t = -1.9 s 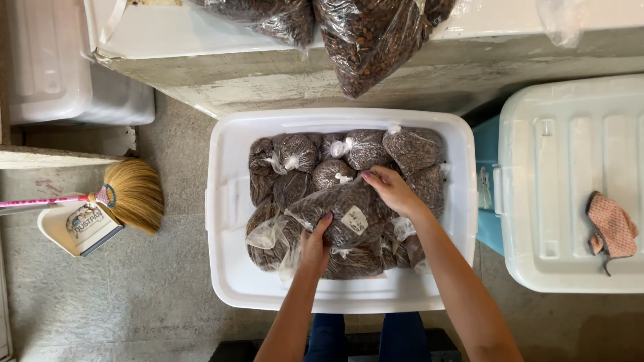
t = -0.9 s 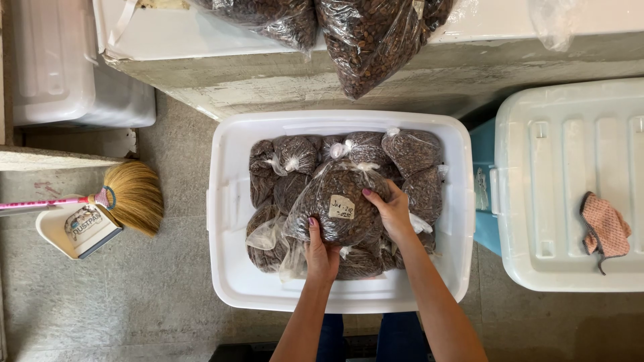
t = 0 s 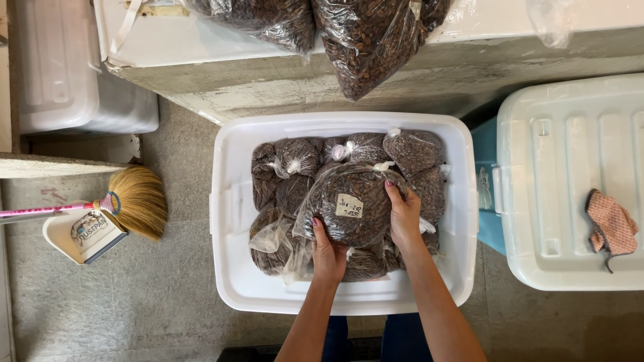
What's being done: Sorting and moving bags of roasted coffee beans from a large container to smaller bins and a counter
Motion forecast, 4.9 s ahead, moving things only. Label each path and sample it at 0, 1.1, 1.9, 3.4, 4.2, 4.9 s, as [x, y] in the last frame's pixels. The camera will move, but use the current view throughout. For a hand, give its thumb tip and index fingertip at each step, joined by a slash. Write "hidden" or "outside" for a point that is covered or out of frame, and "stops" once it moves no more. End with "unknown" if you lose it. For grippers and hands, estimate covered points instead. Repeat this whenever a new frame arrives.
coffee bean bag with square date label: [350, 205] [380, 200] [483, 95] outside outside outside
left hand: [315, 216]/[327, 226] [348, 209]/[356, 202] [472, 118]/[454, 98] outside [424, 165]/[417, 159] [393, 255]/[392, 252]
right hand: [388, 178]/[383, 183] [411, 185]/[407, 182] [472, 2]/outside outside [519, 111]/[531, 99] [426, 197]/[436, 188]

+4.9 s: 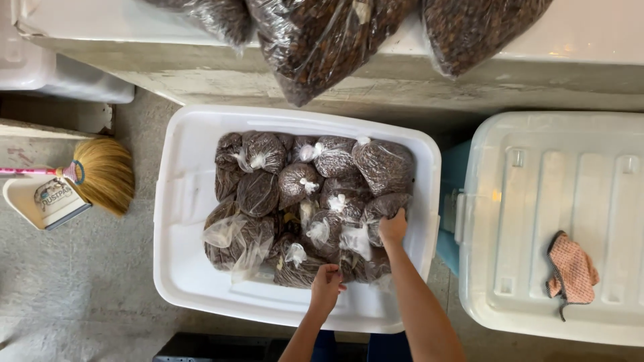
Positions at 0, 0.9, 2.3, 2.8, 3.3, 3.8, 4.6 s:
medium knotted coffee bean bag: [385, 213] [313, 252] [430, 186] outside outside stops
coffee bean bag with narrow label: [384, 166] [384, 166] [384, 166] [384, 166] [384, 166] [383, 166] [374, 180]
left hand: [338, 275]/[339, 270] [307, 240]/[300, 227] [453, 167]/[412, 156] [374, 156]/[368, 140] [359, 239]/[359, 228] [351, 257]/[354, 251] [329, 252]/[331, 247]
right hand: [386, 216]/[399, 208] [344, 250]/[341, 237] [420, 200]/[463, 170] outside [372, 182]/[392, 156] [383, 181]/[391, 169] [386, 193]/[382, 184]

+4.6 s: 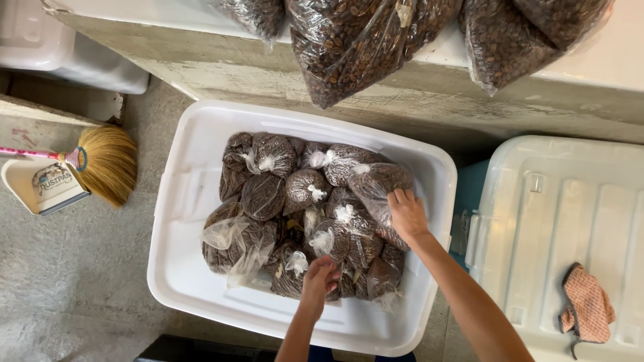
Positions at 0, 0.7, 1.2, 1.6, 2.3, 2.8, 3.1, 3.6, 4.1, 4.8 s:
coffee bean bag with narrow label: [382, 193] [348, 250] [362, 250] [361, 253] [376, 251] outside outside outside outside hidden
left hand: [331, 264]/[333, 260] [334, 236]/[319, 226] [365, 288]/[327, 235] [347, 271]/[327, 230] [373, 250]/[346, 218] outside/[593, 108] outside outside [460, 235]/[462, 227] [317, 310]/[320, 299]
right hand: [394, 208]/[390, 198] [369, 225]/[373, 218] [387, 223]/[359, 232] [398, 223]/[375, 226] [394, 270]/[397, 220] outside outside outside [519, 181]/[538, 164] [336, 243]/[335, 222]

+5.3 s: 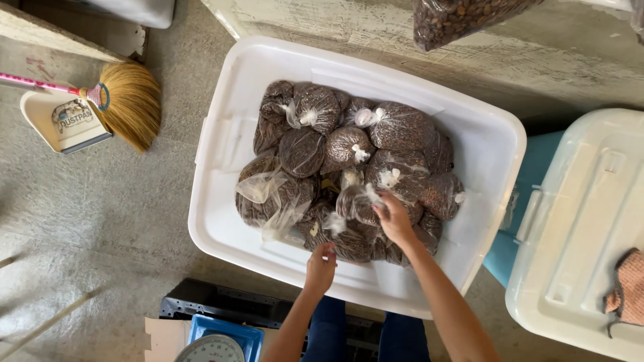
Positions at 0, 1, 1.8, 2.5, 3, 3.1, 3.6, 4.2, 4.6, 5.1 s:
small knotted coffee bean bag: [360, 204] [384, 226] [392, 243] [388, 234] [385, 234] [385, 234] [433, 214] [499, 188] outside outside
left hand: [332, 253]/[336, 247] [397, 255]/[403, 233] [367, 220]/[370, 240] [375, 220]/[369, 215] [364, 222]/[372, 232] [368, 215]/[376, 227] [436, 231]/[418, 210] [479, 186]/[452, 178] [509, 170]/[510, 160] [448, 212]/[451, 205]
right hand: [375, 209]/[374, 208] [417, 218]/[398, 202] [424, 224]/[408, 219] [399, 230]/[401, 219] [398, 258]/[412, 201] [403, 239]/[401, 205] [460, 196]/[440, 190] [558, 166]/[525, 161] outside outside

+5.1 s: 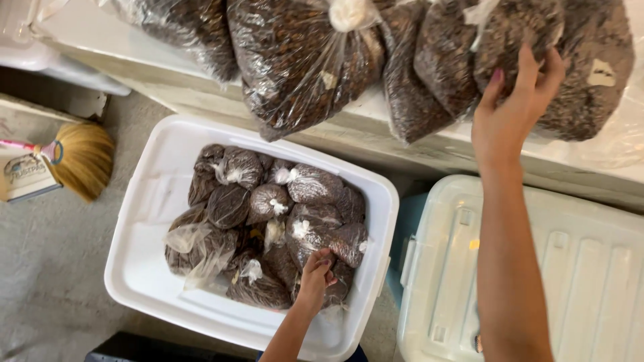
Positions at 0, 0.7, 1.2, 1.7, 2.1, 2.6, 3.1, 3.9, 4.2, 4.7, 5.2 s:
coffee bean bag labeled Robusta: [259, 285] [259, 285] [238, 283] [217, 291] [225, 283] [235, 291] [245, 291] [247, 295] [251, 293] [273, 286] [303, 288]
left hand: [326, 260]/[331, 254] [245, 306]/[249, 302] [209, 316]/[212, 312] [207, 289]/[214, 289] [242, 278]/[250, 267] [240, 266]/[248, 262] [243, 267]/[253, 266] [240, 270]/[250, 277] [242, 271]/[253, 277] [246, 273]/[259, 263] [275, 267]/[284, 267]
right hand: [520, 61]/[534, 57] [280, 287]/[285, 279] [253, 276]/[255, 279] [257, 292]/[251, 290] [268, 255]/[259, 256] [239, 271]/[262, 268] [258, 268]/[273, 258] [262, 270]/[273, 261] [263, 271]/[274, 260] [296, 280]/[304, 265] [328, 279]/[325, 269]

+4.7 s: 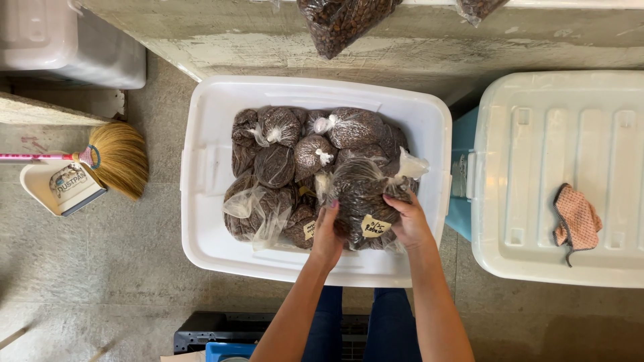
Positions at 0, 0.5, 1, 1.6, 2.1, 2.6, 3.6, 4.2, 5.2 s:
coffee bean bag labeled Robusta: [364, 204] [387, 207] [415, 191] outside outside hidden hidden hidden hidden
small coffee bean bag labeled Arabica: [301, 227] [301, 227] [301, 227] [301, 227] [301, 227] [301, 227] [313, 230] [305, 209] [483, 181]
left hand: [334, 198]/[338, 193] [354, 195]/[359, 197] [392, 181]/[375, 177] [403, 164]/[399, 154] [366, 217]/[367, 213] [331, 261]/[333, 256] [302, 247]/[288, 235] [307, 219]/[306, 217] [399, 230]/[394, 227]
right hand: [382, 196]/[386, 182] [408, 195]/[402, 188] [416, 182]/[431, 168] outside outside [358, 221]/[356, 219] [322, 222]/[316, 221] [300, 198]/[308, 189] [481, 184]/[490, 179]

